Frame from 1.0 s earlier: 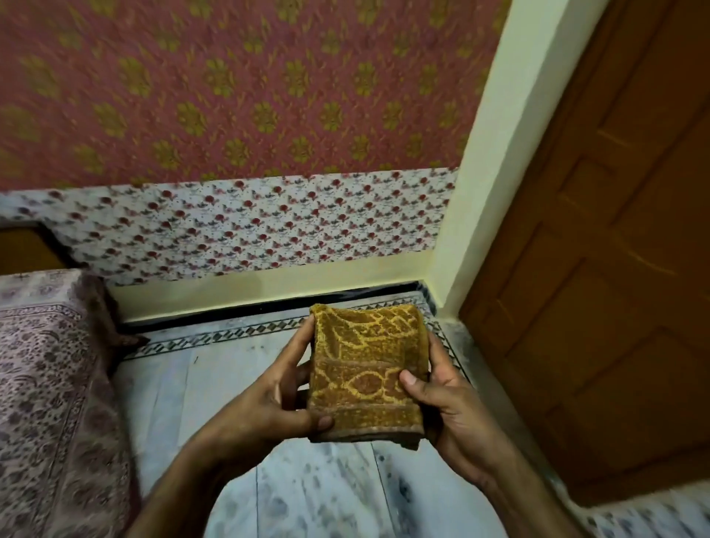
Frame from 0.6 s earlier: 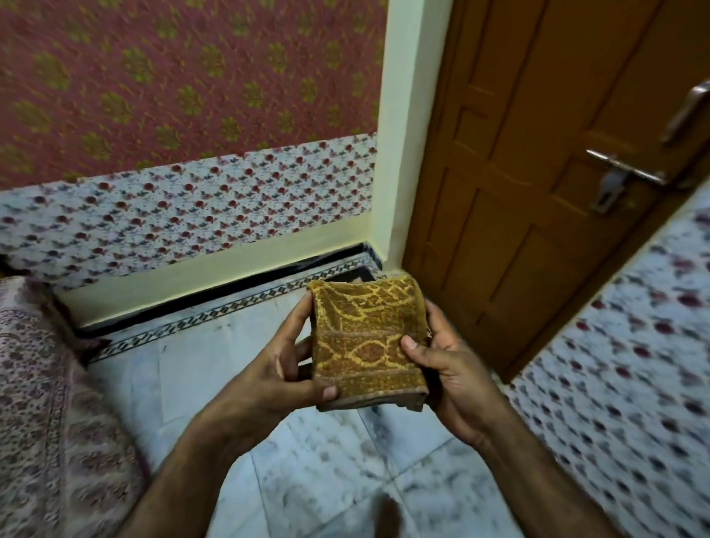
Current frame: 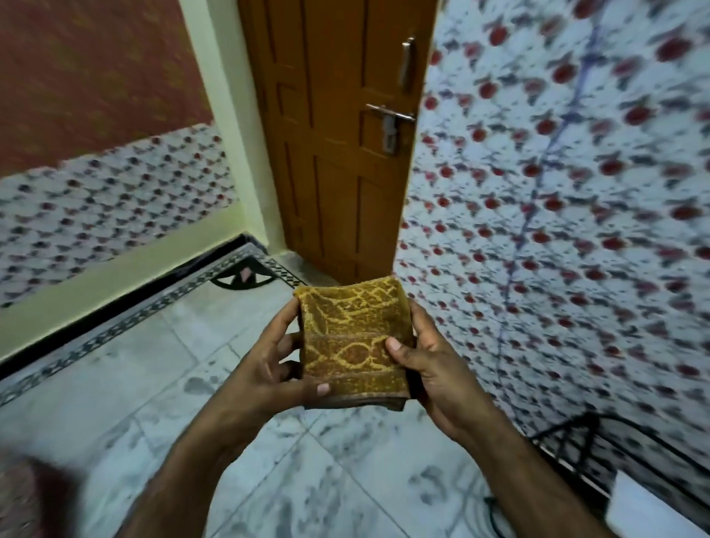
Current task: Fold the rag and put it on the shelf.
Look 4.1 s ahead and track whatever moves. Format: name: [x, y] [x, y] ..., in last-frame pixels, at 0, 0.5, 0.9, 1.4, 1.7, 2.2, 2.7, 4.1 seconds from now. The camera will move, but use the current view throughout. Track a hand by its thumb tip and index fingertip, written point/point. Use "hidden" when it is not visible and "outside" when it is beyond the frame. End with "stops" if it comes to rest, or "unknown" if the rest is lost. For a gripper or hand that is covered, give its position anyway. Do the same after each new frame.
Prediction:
folded yellow-brown patterned rag: [354, 343] [611, 439] outside outside outside outside outside outside
left hand: [336, 392]/[307, 294] [591, 495]/[550, 373] [690, 523]/[648, 392] outside outside outside outside outside
right hand: [386, 339]/[387, 296] [629, 467]/[631, 388] outside outside outside outside outside outside

